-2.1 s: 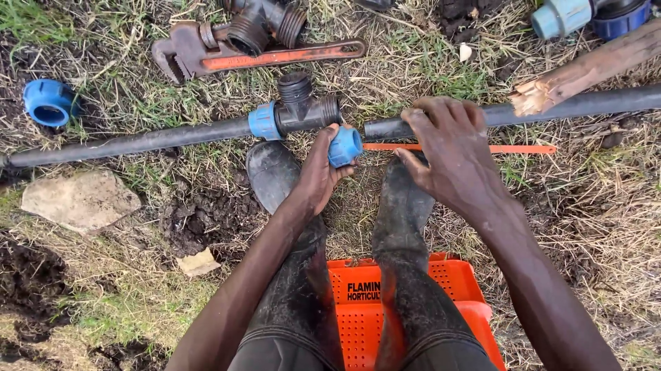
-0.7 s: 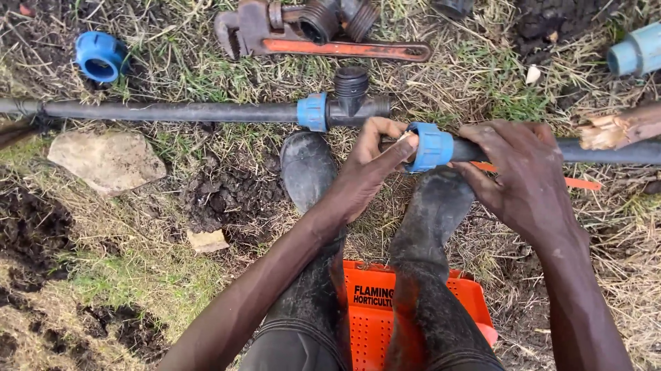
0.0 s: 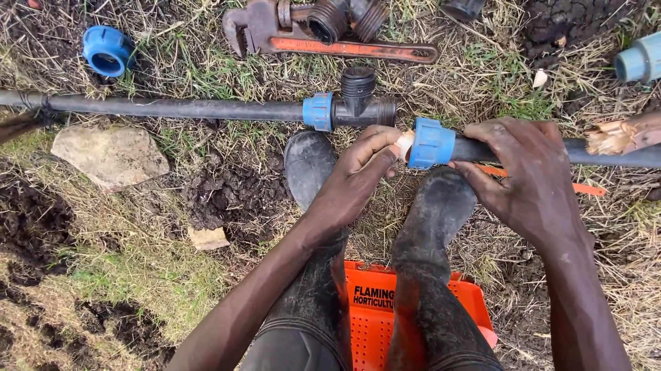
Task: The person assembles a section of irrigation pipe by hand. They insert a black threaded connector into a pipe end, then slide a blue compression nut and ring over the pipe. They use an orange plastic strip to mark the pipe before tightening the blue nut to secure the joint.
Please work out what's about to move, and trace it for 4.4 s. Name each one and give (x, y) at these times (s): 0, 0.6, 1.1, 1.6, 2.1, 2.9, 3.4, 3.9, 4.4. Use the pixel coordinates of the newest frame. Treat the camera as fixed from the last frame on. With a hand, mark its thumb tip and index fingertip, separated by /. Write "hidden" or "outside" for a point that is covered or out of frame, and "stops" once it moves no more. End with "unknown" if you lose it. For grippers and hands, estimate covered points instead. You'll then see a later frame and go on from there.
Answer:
blue compression nut: (432, 143) (436, 138) (432, 146) (427, 154) (440, 149) (458, 159) (465, 149) stops
black irrigation pipe: (574, 151) (574, 149) (570, 155) (563, 161) (571, 155) (593, 171) (590, 157) stops
white grip ring: (405, 144) (406, 133) (407, 146) (414, 148) (420, 150) (438, 161) (446, 152) hidden hidden
left hand: (395, 149)/(412, 141) (394, 155)/(401, 145) (404, 165)/(413, 150) (400, 171)/(408, 164) (411, 170)/(414, 137) (427, 177)/(430, 137) (412, 171)/(412, 129) (396, 157)/(418, 120) (414, 153)/(414, 119)
right hand: (459, 169)/(468, 126) (460, 166)/(473, 122) (458, 175)/(466, 131) (449, 176)/(457, 137) (463, 178)/(470, 135) (479, 167)/(480, 148) (478, 170)/(480, 138) (481, 162)/(483, 136) (482, 158)/(488, 134)

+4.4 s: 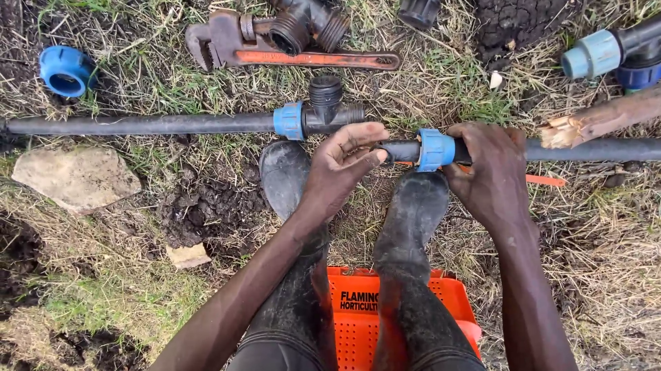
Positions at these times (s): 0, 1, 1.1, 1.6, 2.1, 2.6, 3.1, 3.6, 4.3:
blue compression nut: (436, 150) (430, 172) (429, 175) (431, 175) (439, 166) (435, 157) (425, 154) (431, 156) (431, 159)
black irrigation pipe: (542, 150) (532, 160) (531, 161) (528, 160) (529, 155) (528, 149) (517, 151) (526, 153) (523, 155)
black sealing ring: (375, 153) (388, 164) (389, 163) (390, 164) (398, 159) (396, 150) (395, 153) (400, 156) (401, 156)
left hand: (383, 157)/(380, 125) (384, 162)/(395, 146) (384, 165)/(398, 148) (380, 172)/(386, 144) (391, 159)/(397, 136) (384, 155)/(392, 138) (380, 145)/(390, 138) (380, 152)/(388, 133) (382, 159)/(384, 135)
right hand: (449, 158)/(452, 136) (377, 180)/(413, 148) (381, 176)/(411, 150) (395, 172)/(419, 149) (411, 156)/(423, 142) (410, 149)/(420, 137) (406, 153)/(418, 138) (412, 152)/(425, 135) (416, 152)/(427, 139)

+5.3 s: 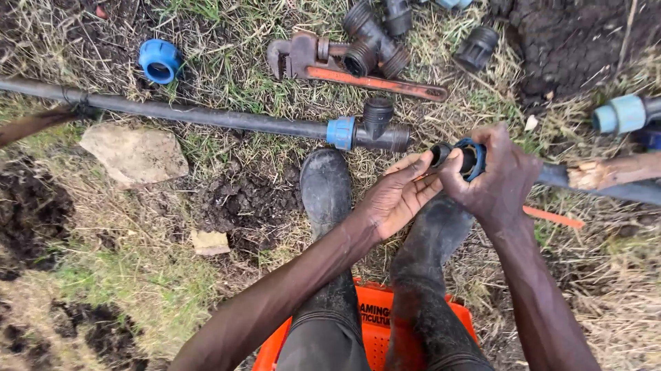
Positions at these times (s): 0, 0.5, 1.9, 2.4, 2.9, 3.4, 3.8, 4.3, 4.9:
blue compression nut: (474, 160) (471, 170) (444, 173) (450, 175) (451, 180) (450, 183) (446, 177) (447, 175) (462, 156)
black irrigation pipe: (555, 175) (546, 186) (528, 189) (546, 190) (556, 195) (556, 198) (553, 193) (554, 191) (558, 176)
black sealing ring: (443, 156) (446, 167) (426, 173) (430, 172) (431, 175) (433, 180) (428, 172) (430, 171) (427, 152)
black tee connector with attached pipe: (377, 130) (377, 130) (377, 130) (377, 130) (377, 130) (377, 130) (377, 130) (377, 130) (393, 140)
left hand: (426, 165)/(432, 156) (421, 178)/(432, 164) (425, 190)/(432, 160) (425, 190)/(430, 159) (420, 193)/(428, 159) (423, 196)/(429, 164) (422, 189)/(427, 151) (422, 187)/(428, 153) (400, 162)/(420, 123)
right hand: (457, 151)/(474, 146) (461, 160)/(476, 154) (436, 166)/(441, 161) (430, 213)/(452, 155) (487, 194)/(473, 181) (475, 196)/(474, 185) (463, 193)/(473, 181) (457, 191)/(469, 178) (461, 174)/(477, 163)

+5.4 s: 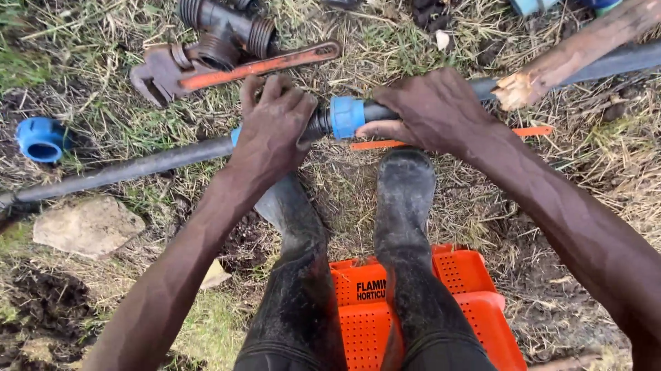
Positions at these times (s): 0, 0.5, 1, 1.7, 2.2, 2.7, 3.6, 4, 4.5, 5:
blue compression nut: (347, 116) (339, 115) (345, 120) (436, 86) (426, 104) stops
black irrigation pipe: (483, 89) (474, 85) (454, 91) (475, 83) (473, 86) (489, 78) (469, 92) (472, 99) (476, 98) (483, 92)
black tee connector with attached pipe: (305, 125) (291, 127) (294, 123) (286, 126) (289, 122) (289, 122) (289, 132) (289, 141) (295, 134) (292, 135)
left hand: (318, 140)/(308, 115) (336, 147)/(323, 109) (327, 137)/(318, 117) (328, 135)/(319, 101) unknown
right hand: (368, 142)/(386, 110) (358, 138)/(381, 103) (341, 141)/(341, 96) (376, 129)/(378, 93) (358, 128)/(350, 115) (356, 122)/(355, 110) (348, 116)/(352, 117) (350, 117)/(351, 123) (353, 124)/(351, 131) (354, 138)/(332, 132)

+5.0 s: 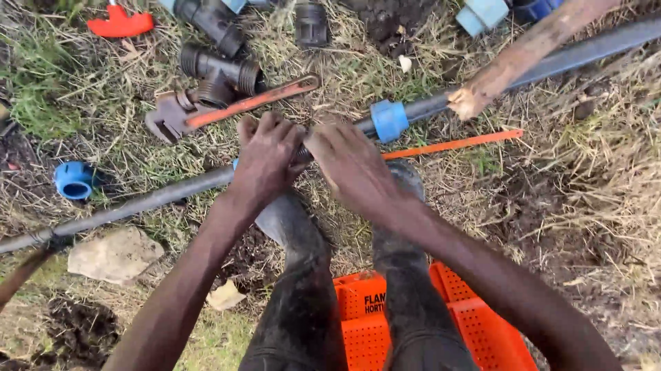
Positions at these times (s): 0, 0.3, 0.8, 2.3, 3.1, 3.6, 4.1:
orange plastic strip: (439, 147) (439, 147) (426, 176) (441, 161) (433, 163) stops
black tee connector with attached pipe: (279, 157) (278, 156) (287, 154) (287, 145) (279, 160) stops
left hand: (302, 168)/(298, 138) (301, 168)/(297, 137) (321, 154)/(314, 136) (306, 166)/(307, 150) (302, 169)/(291, 135) (297, 160)/(283, 137) (334, 159)/(330, 141)
right hand: (331, 154)/(311, 150) (422, 172)/(414, 165) (423, 185)/(421, 182) (456, 170)/(468, 147) (481, 100)/(465, 84) (465, 72)/(486, 93) (454, 63)/(479, 90)

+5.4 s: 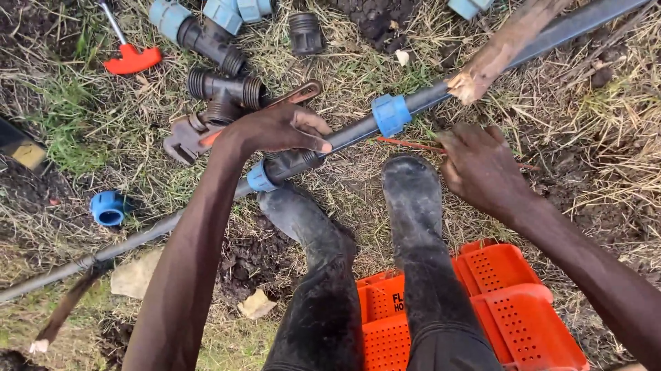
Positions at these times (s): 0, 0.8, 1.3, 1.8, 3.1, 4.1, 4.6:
orange plastic strip: (442, 150) (420, 154) (416, 144) (420, 152) (429, 149) (432, 160) (444, 155)
left hand: (324, 160)/(331, 144) (323, 152)/(329, 139) (325, 153)/(331, 139) (324, 147)/(331, 133) (324, 141)/(325, 141) (332, 141)/(330, 139) (330, 141)/(325, 138)
right hand: (447, 156)/(443, 153) (389, 159)/(380, 158) (389, 153)/(373, 151) (385, 164)/(370, 155) (355, 157)/(358, 165) (348, 150)/(354, 165) (356, 150)/(361, 163)

